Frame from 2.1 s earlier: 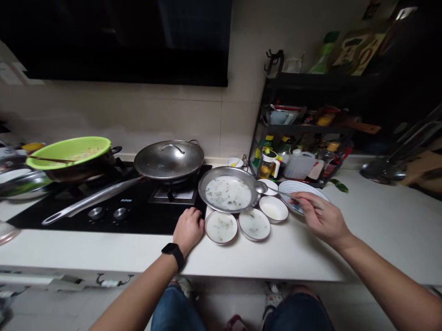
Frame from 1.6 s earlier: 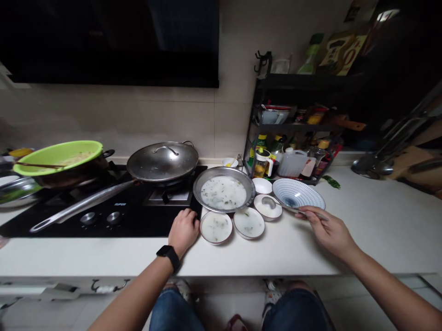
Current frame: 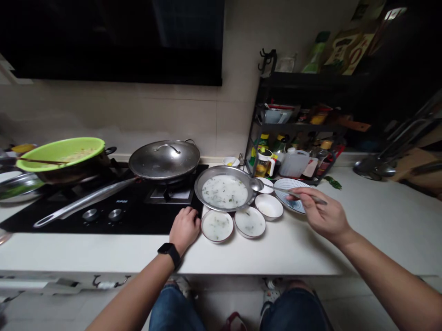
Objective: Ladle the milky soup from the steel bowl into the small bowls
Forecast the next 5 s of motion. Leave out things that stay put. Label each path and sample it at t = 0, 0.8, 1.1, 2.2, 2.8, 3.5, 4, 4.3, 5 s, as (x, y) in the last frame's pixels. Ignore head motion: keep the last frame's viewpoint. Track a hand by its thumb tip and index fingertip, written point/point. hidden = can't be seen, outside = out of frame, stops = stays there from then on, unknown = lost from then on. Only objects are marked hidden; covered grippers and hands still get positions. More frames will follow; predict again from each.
long-handled steel ladle: (282, 191) (295, 206) (293, 192) (292, 207) (299, 202) (255, 192) (293, 209) (294, 208) (261, 185)
right hand: (300, 195)/(291, 192) (316, 195)/(314, 200) (314, 180)/(314, 184) (305, 211)/(297, 209) (320, 193)/(320, 195) (264, 205)/(255, 203) (305, 213)/(296, 211) (314, 200)/(309, 204) (276, 181)/(271, 183)

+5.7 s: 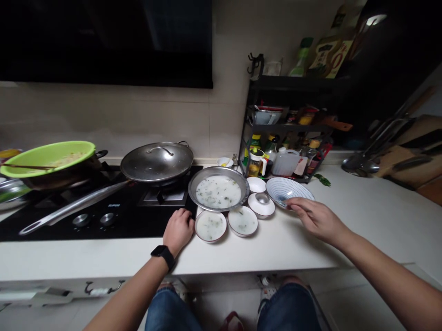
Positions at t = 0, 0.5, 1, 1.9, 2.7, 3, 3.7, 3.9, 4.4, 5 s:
long-handled steel ladle: (282, 204) (285, 203) (256, 184) (282, 207) (276, 187) (243, 188) (278, 224) (275, 223) (280, 215) (271, 185)
right hand: (293, 206)/(285, 205) (305, 192)/(304, 196) (272, 172)/(268, 177) (292, 214)/(284, 213) (294, 175)/(291, 181) (251, 201)/(244, 199) (297, 232)/(286, 230) (293, 220)/(286, 221) (301, 206)/(298, 204) (294, 173)/(292, 174)

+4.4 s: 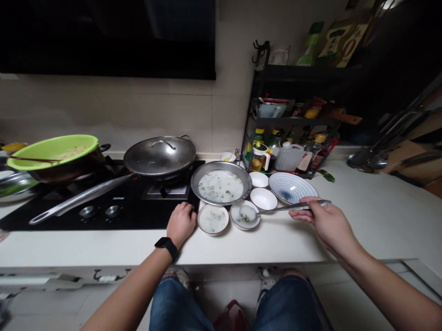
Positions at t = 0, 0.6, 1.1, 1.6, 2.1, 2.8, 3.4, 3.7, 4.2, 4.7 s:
long-handled steel ladle: (282, 210) (274, 180) (241, 173) (254, 179) (275, 215) (279, 209) (264, 176) (237, 173) (230, 177) (273, 215)
right hand: (304, 201)/(301, 199) (298, 168)/(296, 169) (249, 167)/(247, 169) (265, 182)/(261, 180) (290, 225)/(284, 224) (298, 196)/(298, 199) (284, 166)/(282, 166) (249, 161)/(248, 165) (238, 188)/(230, 188) (292, 220)/(284, 219)

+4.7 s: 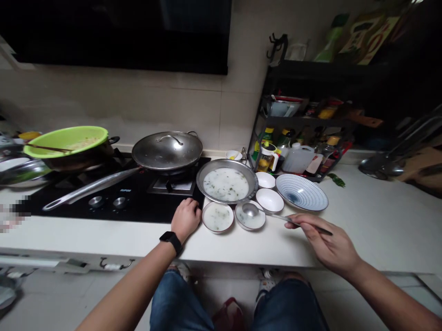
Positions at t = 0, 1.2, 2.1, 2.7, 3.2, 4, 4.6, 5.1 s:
long-handled steel ladle: (282, 218) (290, 203) (247, 167) (273, 175) (283, 215) (280, 185) (234, 169) (282, 194)
right hand: (302, 224)/(293, 222) (315, 190)/(312, 194) (251, 167)/(248, 167) (290, 173)/(280, 174) (304, 215)/(294, 214) (302, 175)/(300, 176) (238, 174)/(234, 173) (305, 200)/(299, 196)

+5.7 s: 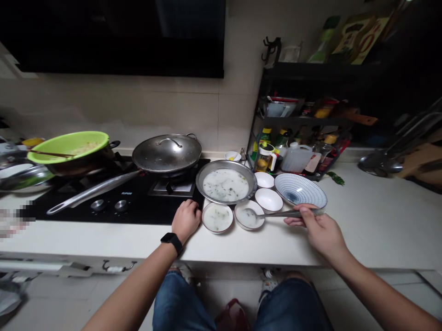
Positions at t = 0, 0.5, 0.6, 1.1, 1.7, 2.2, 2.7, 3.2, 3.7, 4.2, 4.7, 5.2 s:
long-handled steel ladle: (279, 214) (283, 207) (282, 200) (252, 171) (240, 177) (282, 213) (280, 213) (282, 200) (251, 168) (244, 178) (278, 216) (280, 213)
right hand: (296, 205)/(295, 209) (306, 195)/(303, 197) (307, 188)/(303, 190) (266, 160)/(265, 163) (246, 188)/(238, 187) (304, 219)/(294, 215) (299, 197)/(297, 204) (304, 184)/(303, 190) (259, 157)/(258, 161) (253, 187)/(245, 186) (297, 219)/(289, 216) (299, 198)/(298, 203)

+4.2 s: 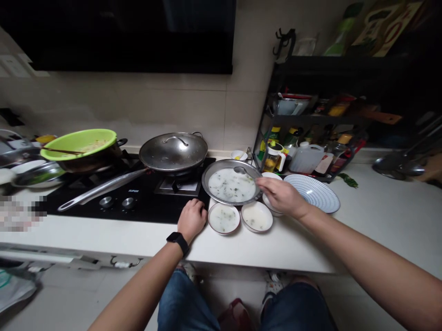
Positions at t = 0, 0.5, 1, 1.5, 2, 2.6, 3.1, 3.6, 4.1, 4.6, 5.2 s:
long-handled steel ladle: (253, 178) (289, 220) (289, 216) (290, 184) (259, 169) (301, 204) (285, 218) (293, 212) (276, 179) (249, 175) (297, 218)
right hand: (262, 188)/(253, 187) (311, 224)/(301, 220) (311, 201)/(310, 206) (316, 174)/(312, 174) (265, 166)/(262, 167) (327, 214)/(315, 210) (303, 213)/(298, 214) (317, 200)/(315, 202) (294, 166)/(294, 170) (255, 187)/(248, 185) (322, 222)/(310, 219)

